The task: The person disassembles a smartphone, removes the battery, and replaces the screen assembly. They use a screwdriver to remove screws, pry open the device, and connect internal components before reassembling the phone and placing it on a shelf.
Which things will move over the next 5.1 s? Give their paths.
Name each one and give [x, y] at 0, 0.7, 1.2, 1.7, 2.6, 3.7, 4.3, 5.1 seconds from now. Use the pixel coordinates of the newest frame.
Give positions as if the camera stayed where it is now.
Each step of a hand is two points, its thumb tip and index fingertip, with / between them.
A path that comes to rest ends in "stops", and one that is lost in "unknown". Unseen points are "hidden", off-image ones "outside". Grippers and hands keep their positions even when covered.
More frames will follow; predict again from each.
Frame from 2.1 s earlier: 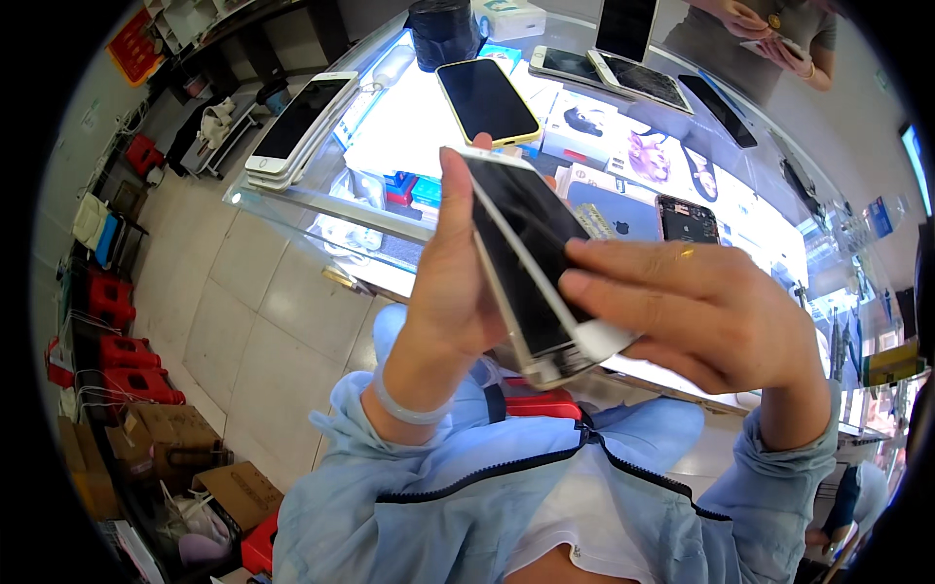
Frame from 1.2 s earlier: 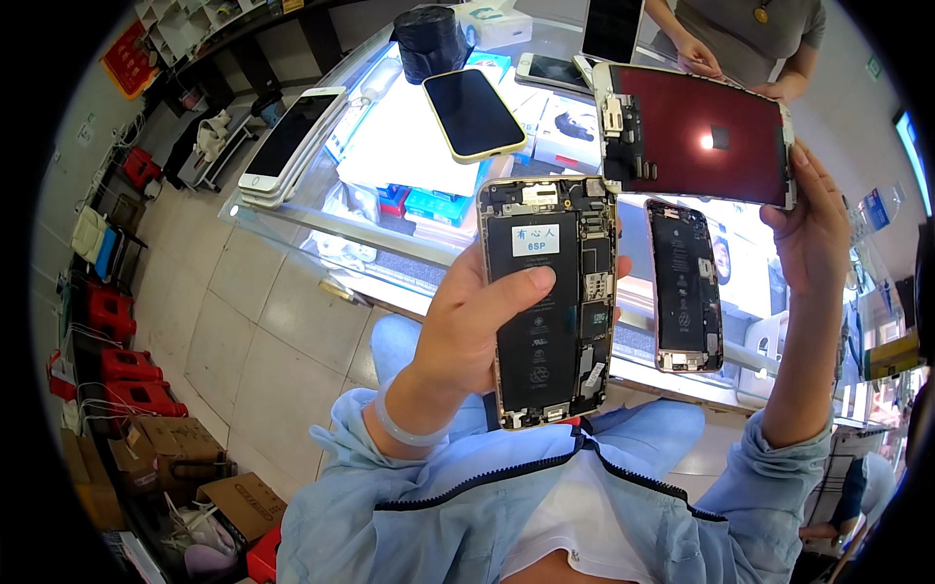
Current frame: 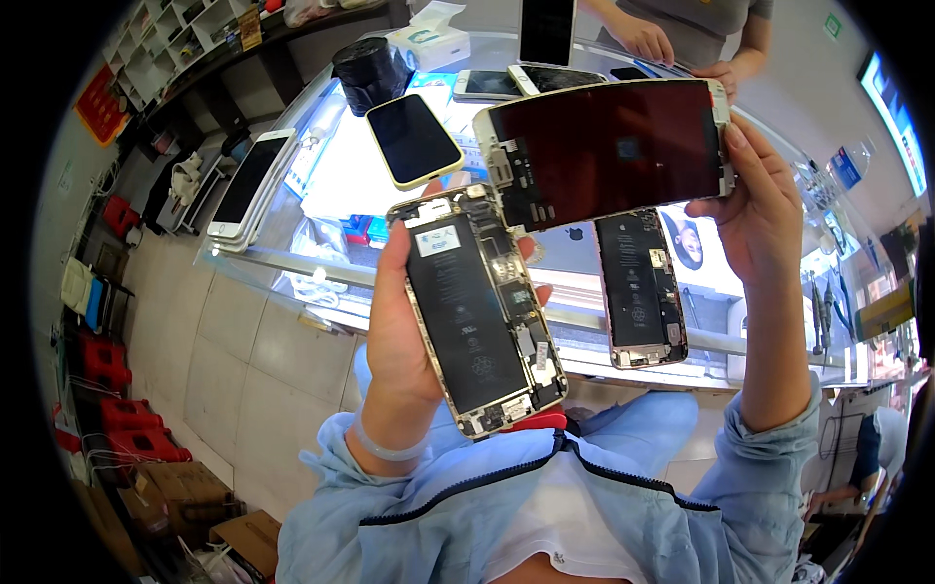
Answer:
opened gold phone body with white battery sticker: [478, 310] [486, 307] [493, 285] [495, 286] [498, 287] [457, 131] [534, 172] [557, 185]
white screen assembly with dark red backing: [606, 152] [599, 160] [617, 131] [616, 137] [633, 148] [664, 100] [655, 95] hidden
left hand: [394, 225]/[453, 181] [412, 220]/[456, 175] [469, 242]/[455, 168] [474, 245]/[457, 168] [408, 206]/[486, 165] [418, 73]/[452, 67] [510, 110]/[527, 103] [515, 87]/[570, 100]
right hand: [742, 134]/[703, 104] [732, 135]/[691, 109] [723, 135]/[696, 129] [721, 136]/[693, 130] [708, 141]/[683, 138] [717, 148]/[708, 129] [702, 158]/[716, 119] [600, 188]/[601, 146]

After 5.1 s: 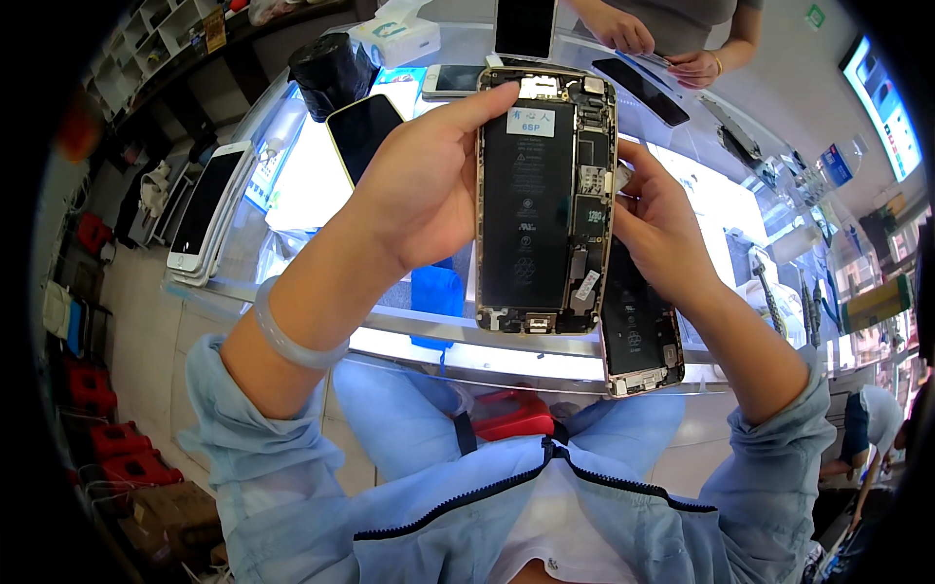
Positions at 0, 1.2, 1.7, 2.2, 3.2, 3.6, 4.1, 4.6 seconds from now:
left hand: [495, 88]/[560, 103] [487, 118]/[566, 129] [504, 124]/[558, 116] [500, 135]/[556, 117] [493, 139]/[552, 117] [485, 150]/[546, 118] [488, 113]/[549, 121] [512, 123]/[564, 135]
right hand: [590, 198]/[588, 149] [607, 186]/[603, 165] [590, 223]/[600, 208] [595, 224]/[602, 212] [604, 230]/[602, 213] [602, 231]/[598, 214] [599, 239]/[591, 210] [595, 252]/[587, 229]

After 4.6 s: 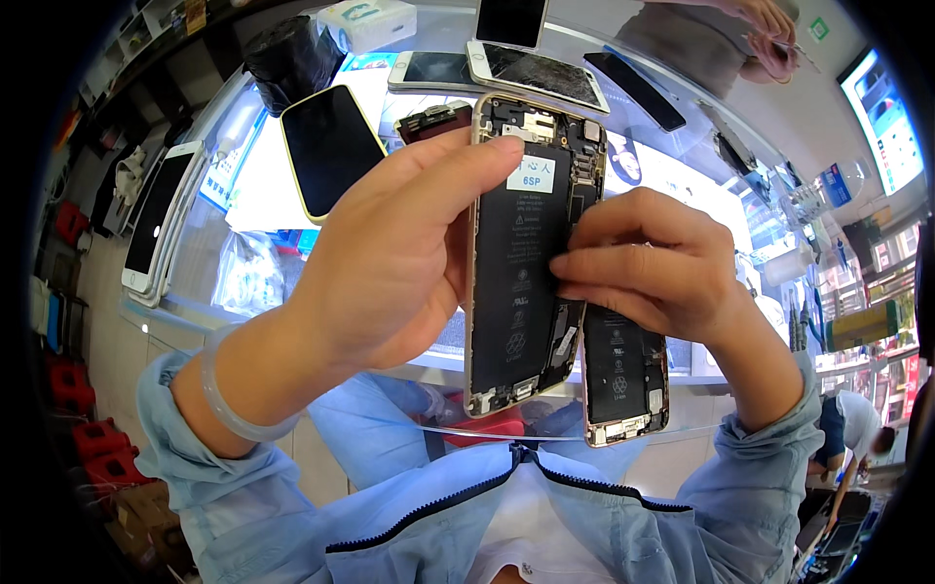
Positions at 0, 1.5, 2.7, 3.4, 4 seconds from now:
opened gold phone body with white battery sticker: [530, 251] [527, 284] [537, 304] [551, 303] [550, 223]
left hand: [485, 134]/[552, 150] [548, 274]/[561, 186] [554, 294]/[574, 224] [560, 215]/[608, 290] [538, 158]/[592, 180]
right hand: [578, 287]/[571, 264] [571, 294]/[573, 275] [603, 332]/[585, 314] [610, 348]/[601, 313] [585, 315]/[634, 283]

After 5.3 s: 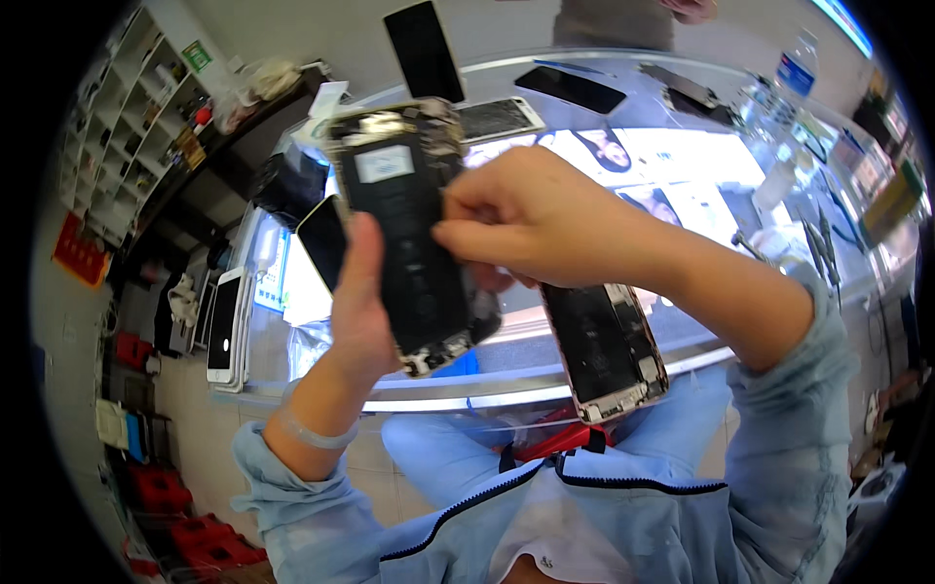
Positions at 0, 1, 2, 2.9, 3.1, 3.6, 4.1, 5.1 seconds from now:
opened gold phone body with white battery sticker: [413, 234] [441, 207] [474, 226] [597, 92] [593, 97] stops
white screen assembly with dark red backing: hidden hidden hidden [454, 237] [454, 230] [455, 231] [396, 175] [624, 332]
left hand: [344, 216]/[468, 207] [470, 249]/[467, 197] [439, 211]/[470, 198] [473, 262]/[450, 214] [483, 287]/[445, 208] [480, 282]/[452, 224] [373, 162]/[377, 123] [587, 393]/[583, 309]
right hand: [442, 238]/[476, 262] [489, 211]/[460, 183] [518, 220]/[508, 193] [598, 102]/[610, 89] [597, 117]/[613, 110] [643, 242]/[637, 196] [711, 273]/[706, 220] [603, 258]/[586, 227]

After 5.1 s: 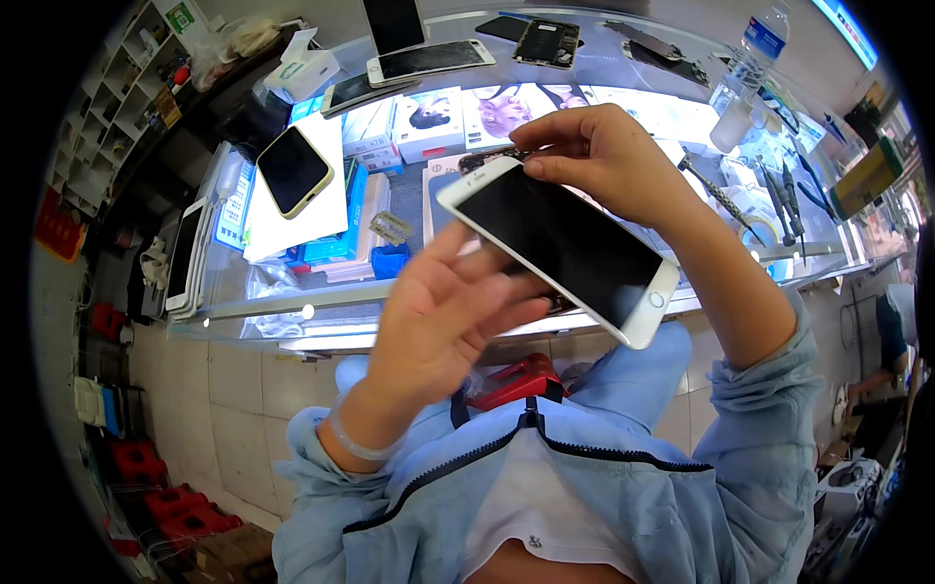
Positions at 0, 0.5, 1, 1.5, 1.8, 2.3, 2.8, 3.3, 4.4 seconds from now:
white screen assembly with dark red backing: [558, 245] [505, 229] [520, 235] [565, 260] [588, 265] [498, 364] [465, 363] [488, 363] [474, 348]
opened rose-gold phone body: [526, 263] [526, 263] [526, 263] [572, 262] [592, 268] [500, 374] [461, 385] [491, 378] [480, 359]
left hand: [501, 281]/[506, 207] [443, 221]/[447, 163] [430, 208]/[442, 163] [510, 367]/[483, 248] [543, 371]/[570, 324] [524, 424]/[494, 284] [485, 451]/[381, 271] [503, 462]/[396, 273] [500, 459]/[369, 256]
right hand: [533, 167]/[519, 141] [542, 200]/[529, 170] [558, 226]/[539, 195] [563, 334]/[547, 246] [609, 327]/[594, 252] [567, 445]/[526, 379] [558, 450]/[511, 390] [574, 450]/[530, 397] [557, 425]/[515, 396]

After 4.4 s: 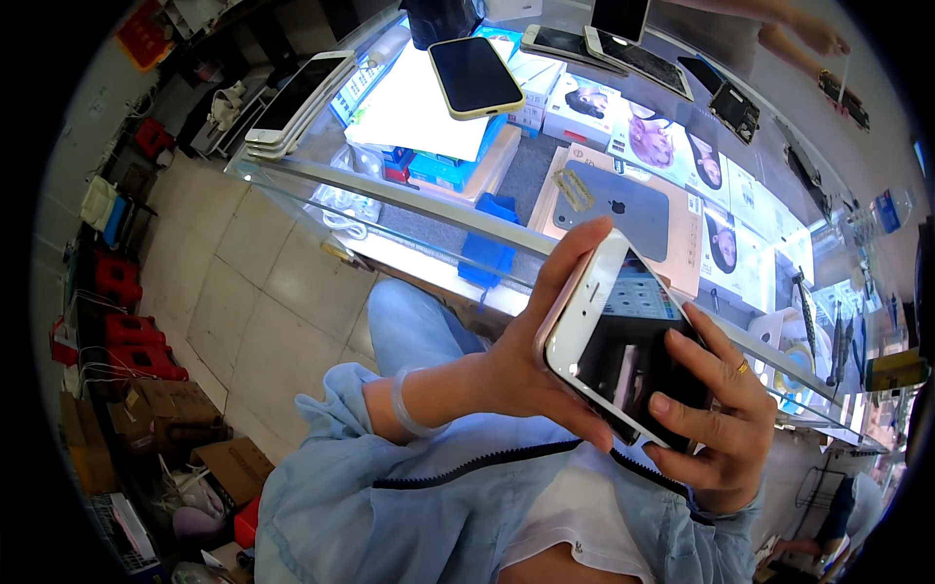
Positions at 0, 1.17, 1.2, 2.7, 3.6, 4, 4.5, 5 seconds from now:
white screen assembly with dark red backing: [636, 347] [574, 295] [565, 296] [607, 303] [609, 320] [649, 214] [620, 252] [612, 246]
opened rose-gold phone body: [621, 358] [569, 300] [563, 299] [608, 272] [601, 311] [645, 218] [623, 212] [598, 235]
left hand: [601, 459]/[585, 210] [566, 433]/[527, 171] [562, 434]/[522, 173] [582, 295]/[599, 258] [602, 332]/[623, 301] [538, 225]/[579, 196] [560, 235]/[555, 148] [609, 256]/[601, 198]
right hand: [647, 445]/[649, 406] [601, 412]/[588, 357] [598, 412]/[586, 358] [626, 381]/[622, 343] [660, 359]/[668, 308] [659, 324]/[671, 262] [679, 275]/[678, 229] [674, 265]/[682, 226]

